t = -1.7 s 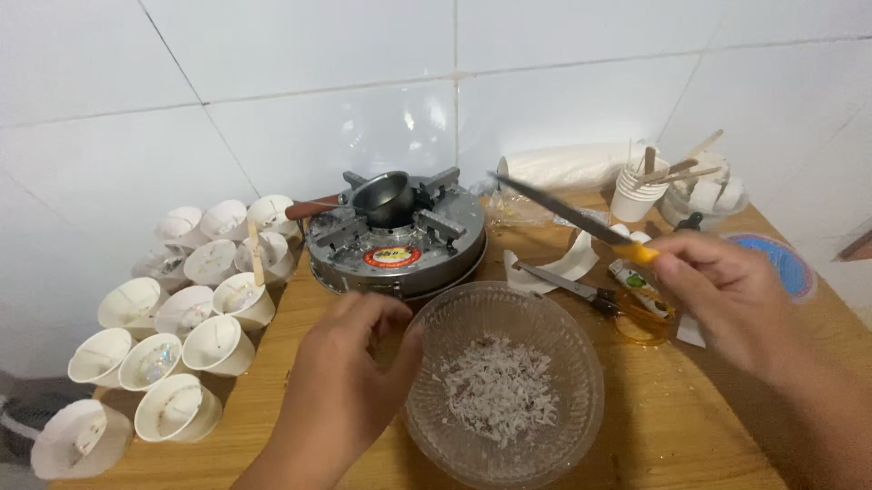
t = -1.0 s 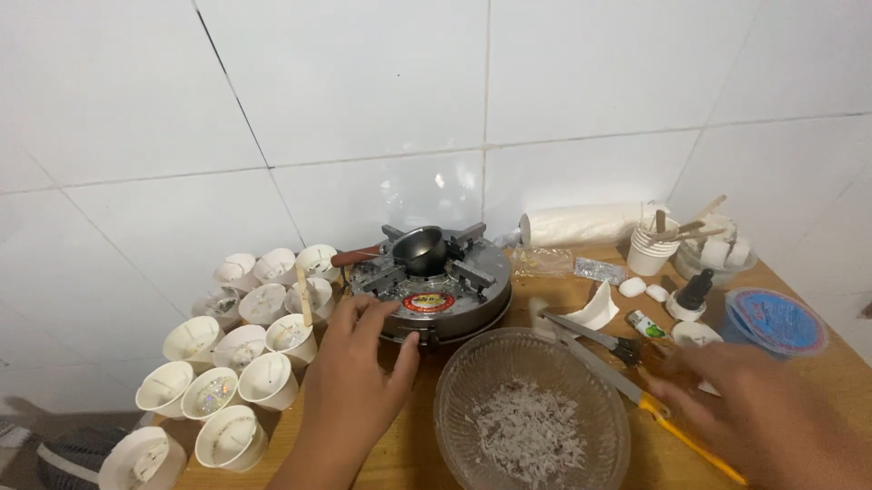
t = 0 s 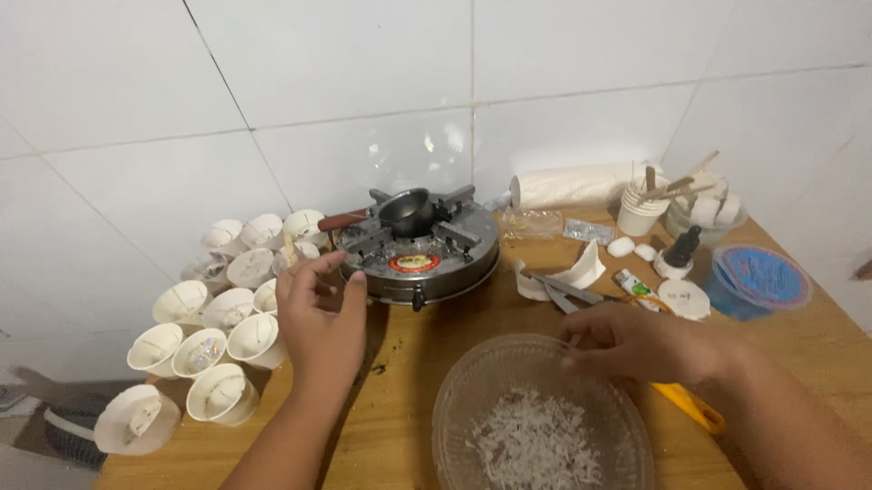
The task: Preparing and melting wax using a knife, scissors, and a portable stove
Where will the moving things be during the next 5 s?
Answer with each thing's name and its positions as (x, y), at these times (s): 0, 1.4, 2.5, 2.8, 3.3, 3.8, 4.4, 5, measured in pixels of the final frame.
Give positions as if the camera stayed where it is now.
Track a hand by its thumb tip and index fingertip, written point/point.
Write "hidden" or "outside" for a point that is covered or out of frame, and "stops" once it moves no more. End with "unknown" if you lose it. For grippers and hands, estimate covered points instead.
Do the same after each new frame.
round metal portable stove: (420, 252) (415, 252) (453, 266) (470, 280) (474, 289) (474, 287) (477, 295) (473, 310)
small black pot with wooden handle: (405, 212) (405, 212) (405, 212) (405, 212) (405, 212) (405, 212) (463, 256) (457, 253)
left hand: (354, 275)/(346, 254) (374, 275)/(342, 242) (411, 305)/(415, 302) (435, 332)/(411, 353) (421, 301)/(392, 272) (371, 282)/(371, 240) (387, 294)/(390, 276) (366, 280)/(370, 260)
right hand: (561, 365)/(573, 372) (484, 211)/(500, 229) (516, 250)/(506, 256) (532, 264)/(574, 269) (558, 242)/(557, 240) (522, 313)/(529, 260) (540, 288)/(529, 263) (537, 260)/(516, 249)

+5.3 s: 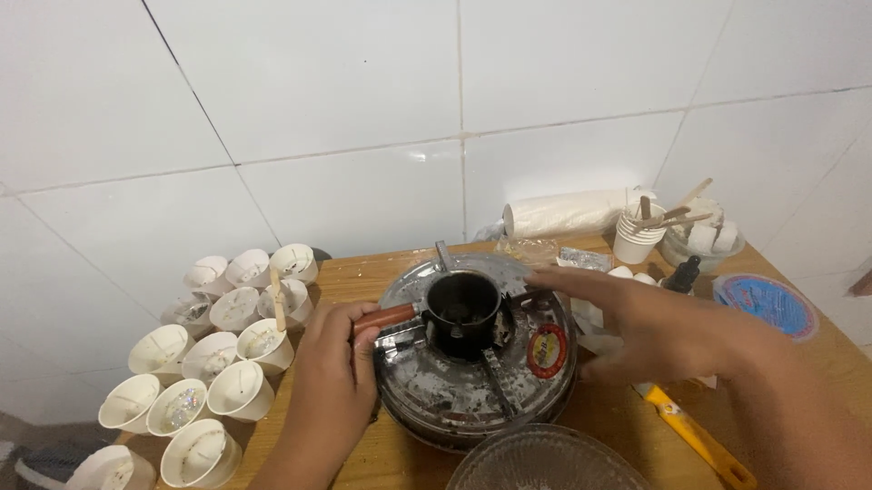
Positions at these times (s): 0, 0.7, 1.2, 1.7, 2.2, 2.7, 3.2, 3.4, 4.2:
small black pot with wooden handle: (462, 305) (450, 285) (450, 283) (451, 286) (452, 285) (452, 281) (454, 283) (435, 268) (517, 339)
left hand: (370, 325)/(375, 311) (354, 325)/(360, 305) (358, 329)/(357, 306) (360, 328)/(362, 306) (359, 328)/(361, 308) (365, 328)/(367, 308) (362, 327)/(365, 305) (338, 320)/(343, 300) (395, 361)/(407, 331)
right hand: (592, 371)/(530, 279) (547, 404)/(535, 275) (499, 418)/(534, 274) (504, 414)/(531, 272) (505, 410)/(533, 266) (519, 398)/(533, 274) (517, 400)/(527, 313) (544, 367)/(565, 280) (628, 315)/(625, 318)

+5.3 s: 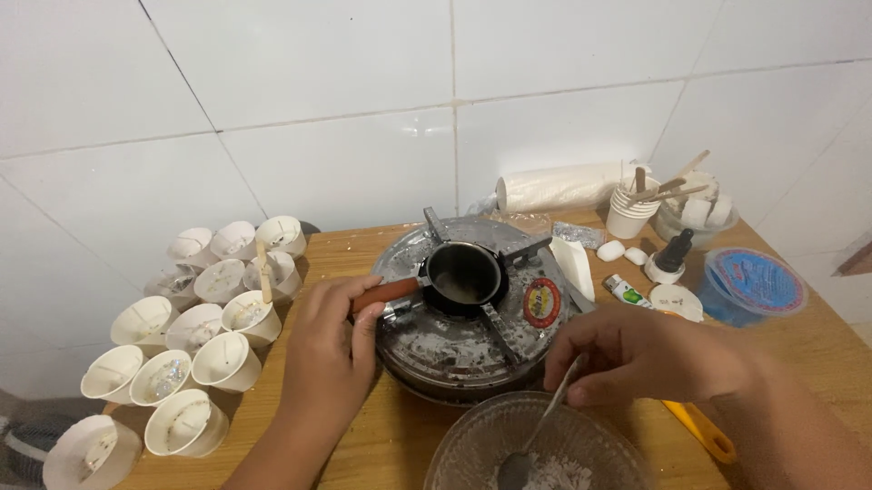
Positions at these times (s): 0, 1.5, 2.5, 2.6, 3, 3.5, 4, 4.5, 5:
clear plastic bowl of wax shavings: (534, 452) (527, 372) (483, 348) (477, 350) (478, 345) (473, 344) (487, 353) (482, 347) (471, 338)
small black pot with wooden handle: (461, 276) (352, 301) stops
metal spoon: (548, 411) (560, 323) (506, 336) (506, 355) (510, 366) (532, 372) (529, 352) (533, 383) (537, 324)
left hand: (373, 306)/(377, 279) (406, 372)/(448, 324) (370, 360)/(409, 292) (370, 358)/(408, 295) (369, 351)/(430, 286) (352, 353)/(411, 293) (367, 357)/(426, 298) (357, 351)/(419, 293) (344, 348)/(405, 274)
right hand: (570, 397)/(552, 389) (593, 324)/(606, 324) (578, 353)/(541, 343) (588, 351)/(553, 353) (584, 354)/(557, 365) (612, 346)/(581, 361) (614, 314)/(579, 342) (604, 335)/(574, 358) (616, 305)/(583, 326)

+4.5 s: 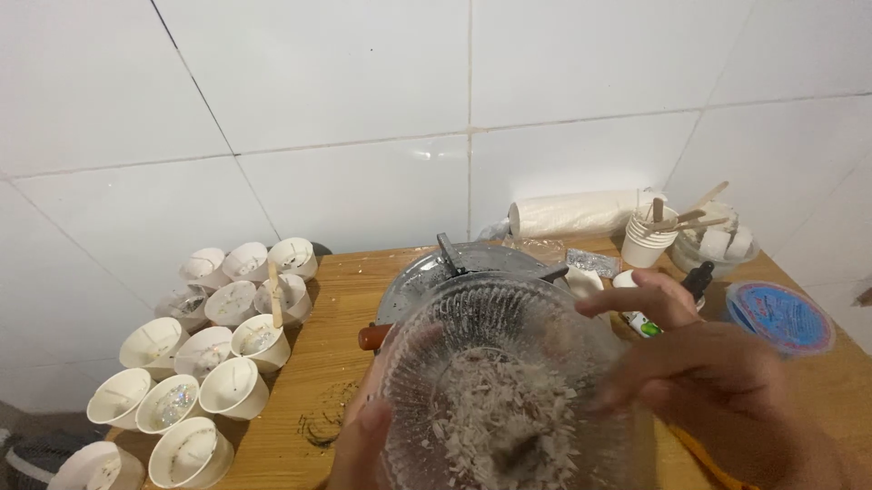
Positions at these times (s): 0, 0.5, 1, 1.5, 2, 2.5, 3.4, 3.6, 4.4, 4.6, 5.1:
clear plastic bowl of wax shavings: (510, 391) (504, 387) (466, 364) (470, 365) (416, 324) (370, 291) (332, 274) (336, 272) (392, 299) (401, 298) (404, 300)
metal spoon: (561, 429) (562, 362) (576, 360) (562, 352) (532, 274) (532, 256) (528, 310) (546, 259) (486, 313) (487, 318) (491, 296)
left hand: (378, 390)/(437, 325) (368, 393)/(427, 308) (381, 381)/(394, 314) (385, 384)/(395, 315) (346, 391)/(323, 306) (326, 366)/(287, 293) (303, 354)/(242, 289) (309, 351)/(245, 290) (345, 360)/(308, 300) (368, 369)/(315, 302) (366, 372)/(315, 301)
right hand: (638, 380)/(604, 402) (648, 347)/(611, 367) (598, 329)/(584, 353) (604, 317)/(593, 339) (591, 244)/(570, 252) (589, 220)/(571, 234) (539, 307)/(528, 315) (590, 257)/(580, 268) (513, 292)/(505, 298) (497, 296)/(491, 317) (524, 266)/(505, 286)

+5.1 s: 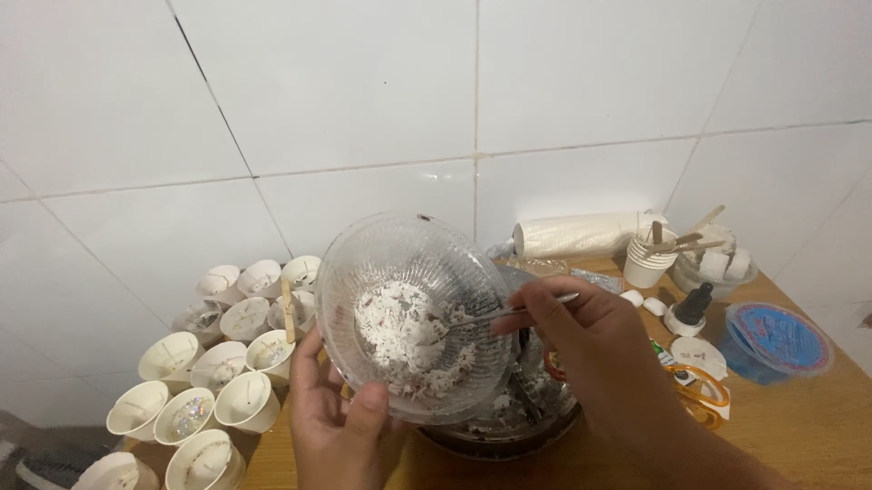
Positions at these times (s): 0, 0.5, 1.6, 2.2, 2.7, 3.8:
clear plastic bowl of wax shavings: (416, 317) (373, 297) (370, 291) (404, 308) (417, 320) (407, 321)
metal spoon: (497, 314) (540, 274) (563, 258) (507, 343) (520, 302) (494, 336)
left hand: (379, 385)/(330, 316) (331, 361)/(303, 321) (340, 369)/(295, 314) (356, 386)/(326, 316) (336, 386)/(333, 313) (341, 374)/(328, 330)
right hand: (529, 286)/(511, 305) (589, 239)/(563, 264) (615, 245)/(589, 257) (555, 319)/(535, 337) (564, 287)/(553, 299) (528, 295)/(511, 322)

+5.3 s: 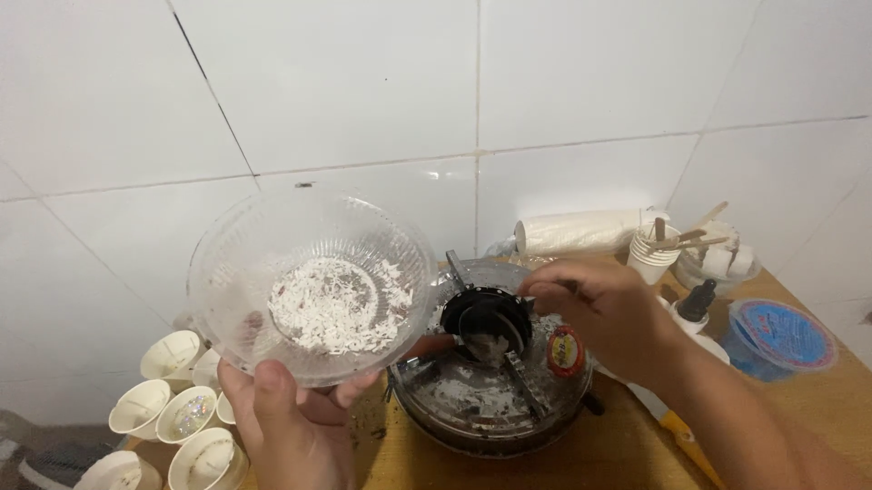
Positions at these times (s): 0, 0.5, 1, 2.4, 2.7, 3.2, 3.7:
clear plastic bowl of wax shavings: (313, 286) (415, 339) (502, 384) (593, 465) stops
small black pot with wooden handle: (485, 332) (485, 332) (485, 332) (485, 332) (485, 332) (485, 320) (374, 285)
metal spoon: (527, 302) (628, 223) (700, 260) (633, 456) stops
right hand: (534, 287)/(526, 299) (714, 177)/(692, 212) (806, 271)/(778, 268) (659, 375)/(627, 385) (622, 330)/(620, 343) (629, 307)/(636, 346) (625, 308)/(634, 345)

